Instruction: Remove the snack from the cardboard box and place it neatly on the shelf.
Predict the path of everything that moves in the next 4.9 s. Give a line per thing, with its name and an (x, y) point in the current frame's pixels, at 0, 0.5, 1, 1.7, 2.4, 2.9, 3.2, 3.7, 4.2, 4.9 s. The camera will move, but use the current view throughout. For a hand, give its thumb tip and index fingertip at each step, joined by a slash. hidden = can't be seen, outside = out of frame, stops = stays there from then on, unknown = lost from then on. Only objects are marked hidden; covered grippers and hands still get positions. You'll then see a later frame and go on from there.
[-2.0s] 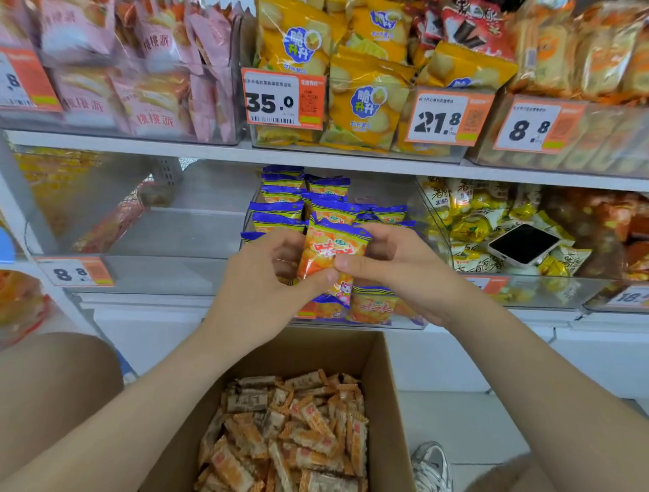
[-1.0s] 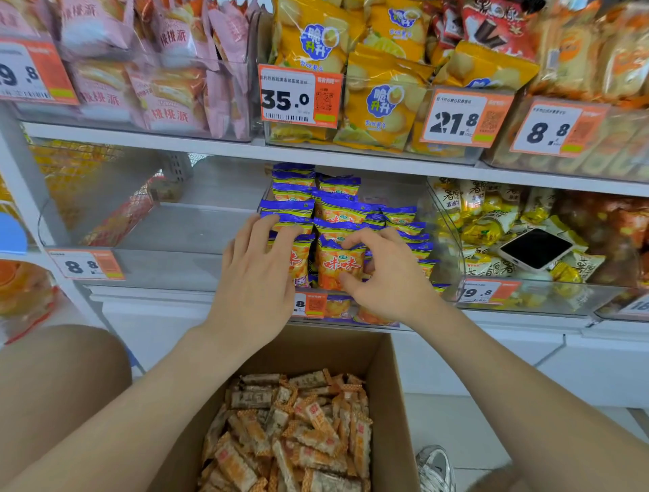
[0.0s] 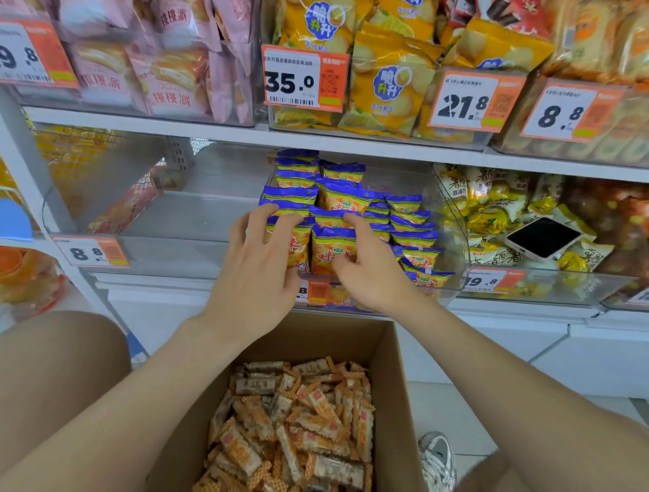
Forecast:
yellow and blue snack packet: hidden outside outside (349, 397) (353, 279) (404, 195) (385, 180) (377, 179) stops
left hand: (291, 271)/(299, 220) (302, 331)/(299, 326) outside (326, 356)/(330, 364) (344, 277)/(335, 260) (376, 248)/(361, 199) (363, 238)/(340, 205) (373, 245)/(346, 210) (345, 413)/(338, 410) outside
right hand: (338, 256)/(344, 212) (327, 333)/(314, 331) (322, 471)/(317, 460) (351, 418)/(346, 364) (373, 280)/(372, 272) (406, 198)/(420, 198) (393, 184)/(410, 180) (384, 185)/(395, 196) (376, 394)/(402, 407) (395, 423)/(407, 436)

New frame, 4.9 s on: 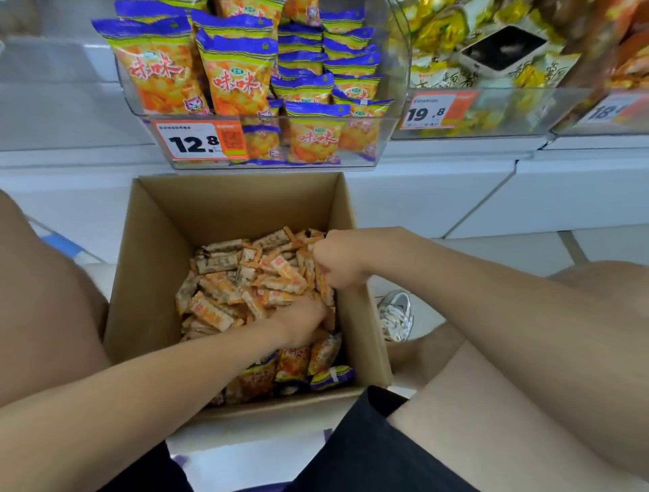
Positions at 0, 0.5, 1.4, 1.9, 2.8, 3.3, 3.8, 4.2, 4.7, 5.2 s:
yellow and blue snack packet: (324, 352) (312, 203) outside outside stops
yellow and blue snack packet: (333, 378) (333, 378) (333, 378) (333, 378) (333, 378) (333, 378) (324, 273) (309, 195) (328, 30) (307, 27)
left hand: (323, 334)/(322, 330) (287, 195)/(288, 202) (257, 57)/(236, 9) (251, 73)/(232, 46) (309, 227)/(302, 220) (335, 372)/(344, 360) (324, 263)/(318, 257) (305, 182)/(311, 168) (232, 42)/outside (231, 64)/(208, 35)
right hand: (336, 267)/(345, 275) (316, 226)/(315, 182) (329, 2)/(350, 7) (301, 10)/(319, 16) (324, 234)/(342, 237) (332, 260)/(352, 260) (354, 231)/(344, 234) (309, 186)/(302, 144) (346, 11)/outside (322, 10)/outside

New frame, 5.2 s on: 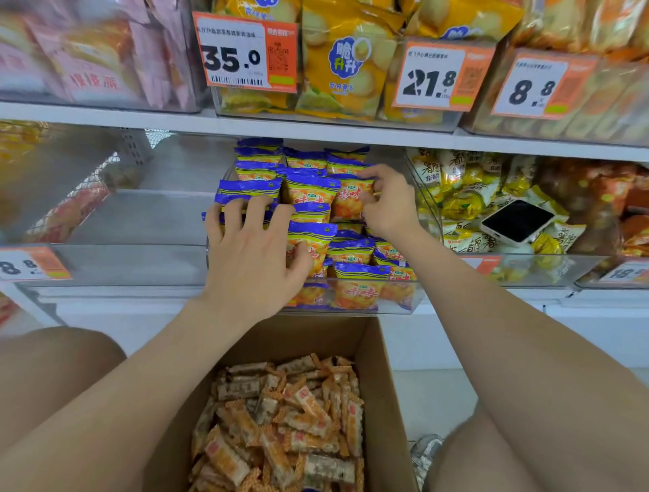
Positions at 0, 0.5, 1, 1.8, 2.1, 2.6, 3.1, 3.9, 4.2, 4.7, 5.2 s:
yellow and blue snack packet: outside outside outside outside (344, 368) (366, 242) (354, 209) stops
yellow and blue snack packet: outside outside outside outside outside outside outside outside outside outside (316, 438)
left hand: (298, 242)/(281, 218) (298, 241)/(286, 213) (321, 429)/(315, 422) (328, 481)/(317, 472) (330, 356)/(335, 336) (313, 252)/(316, 220) (298, 253)/(292, 229) (290, 265)/(291, 248) (301, 412)/(296, 407) outside (306, 395)/(309, 399)
right hand: (366, 193)/(360, 176) (362, 209)/(373, 175) (346, 434)/(358, 441) (363, 411)/(363, 417) (348, 351)/(355, 327) (379, 231)/(392, 217) (358, 209)/(373, 185) (374, 218)/(370, 201) (331, 435)/(336, 452) (331, 451)/(334, 465) (351, 401)/(350, 390)

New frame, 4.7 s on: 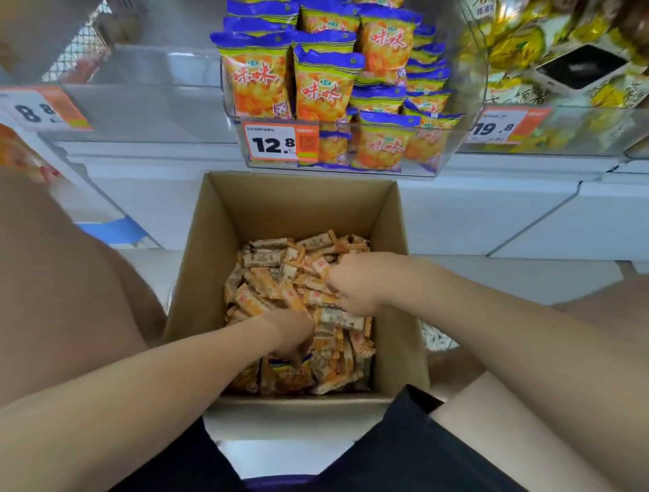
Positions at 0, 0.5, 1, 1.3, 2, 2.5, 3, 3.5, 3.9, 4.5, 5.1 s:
yellow and blue snack packet: (290, 373) (336, 280) (348, 177) (429, 20) (384, 71) (389, 62) stops
yellow and blue snack packet: (244, 378) (244, 378) (244, 378) (244, 378) (244, 378) (244, 378) (232, 374) (288, 259) (328, 155) (399, 69) (372, 49)
left hand: (302, 363)/(296, 351) (327, 248)/(329, 251) (332, 136)/(340, 132) (310, 105)/(316, 64) (312, 129)/(316, 72) (311, 197)/(304, 191) (255, 365)/(255, 351) (291, 223)/(298, 230) (309, 97)/(313, 93) (331, 101)/(331, 53) (337, 65)/outside
right hand: (349, 289)/(351, 296) (369, 249)/(369, 243) (350, 172)/(353, 167) (441, 17)/(446, 43) (398, 69)/(396, 37) (337, 185)/(322, 187) (303, 293)/(303, 297) (323, 263)/(334, 244) (328, 156)/(329, 153) (398, 95)/(417, 44) (373, 86)/(380, 25)

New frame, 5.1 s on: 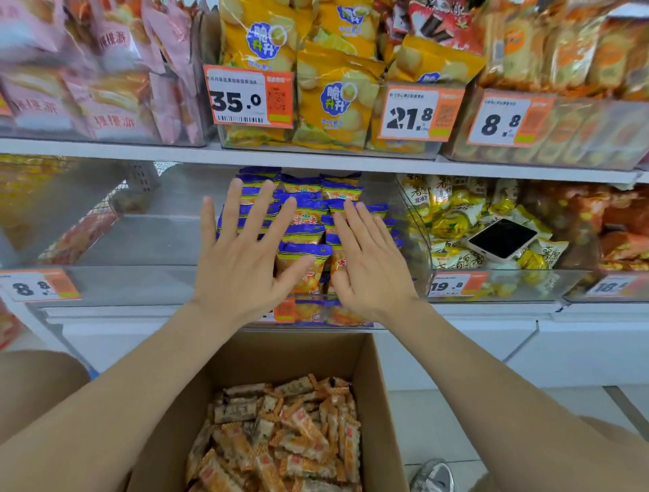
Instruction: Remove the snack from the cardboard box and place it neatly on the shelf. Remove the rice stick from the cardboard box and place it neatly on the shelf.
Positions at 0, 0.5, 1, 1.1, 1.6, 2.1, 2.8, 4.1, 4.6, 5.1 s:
clear plastic bin with 12.8 price tag: (322, 283) (322, 283) (322, 283) (322, 283) (322, 283) (314, 277) (310, 258) (318, 259) stops
open cardboard box: (279, 426) (279, 426) (279, 426) (279, 426) (279, 426) (279, 426) (279, 426) (243, 470) outside outside
left hand: (308, 258)/(288, 206) (300, 248)/(285, 213) (310, 255)/(292, 212) (313, 254)/(300, 208) (301, 246)/(285, 219) (282, 286)/(270, 243) (250, 270)/(217, 252) (197, 405)/(210, 383) (88, 461)/(118, 430) (100, 454)/(110, 440)
right hand: (340, 267)/(342, 220) (333, 263)/(334, 213) (328, 232)/(353, 204) (327, 233)/(349, 200) (326, 224)/(331, 204) (361, 301)/(372, 263) (385, 276)/(383, 270) (237, 353)/(245, 343) (172, 419)/(184, 410) (182, 425)/(190, 429)

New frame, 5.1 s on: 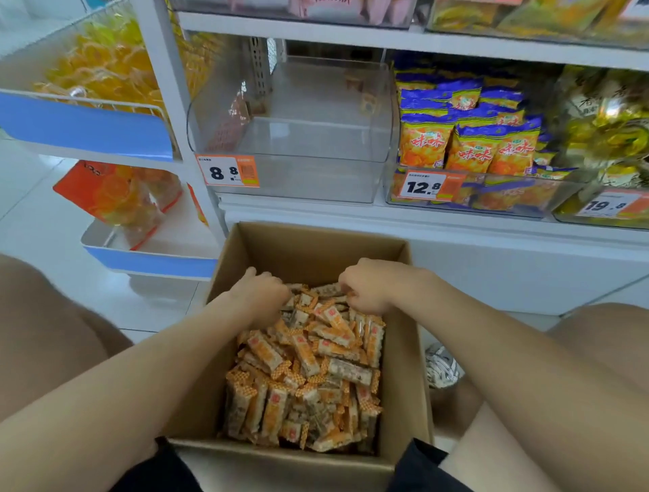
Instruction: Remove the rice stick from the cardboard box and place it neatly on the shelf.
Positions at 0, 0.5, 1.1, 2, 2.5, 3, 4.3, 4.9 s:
clear plastic bin with 8.8 price tag: (296, 132) (296, 132) (296, 132) (296, 132) (296, 132) (297, 142) (293, 147) (293, 147)
open cardboard box: (307, 345) (311, 303) stops
orange and white wrapped rice stick: (305, 353) (311, 340) (316, 328) (313, 179) (302, 116) (306, 104) (252, 132) (254, 129)
left hand: (279, 311)/(281, 303) (300, 359)/(315, 330) (313, 361)/(328, 336) (314, 208)/(318, 165) (267, 163)/(266, 124) (269, 168)/(274, 159) (187, 136)/(180, 113) (206, 118)/(190, 100)
right hand: (357, 295)/(360, 300) (342, 279)/(344, 282) (357, 284)/(361, 288) (317, 205)/(328, 190) (311, 138)/(315, 113) (317, 119)/(316, 108) (278, 131)/(274, 120) (276, 125)/(272, 112)

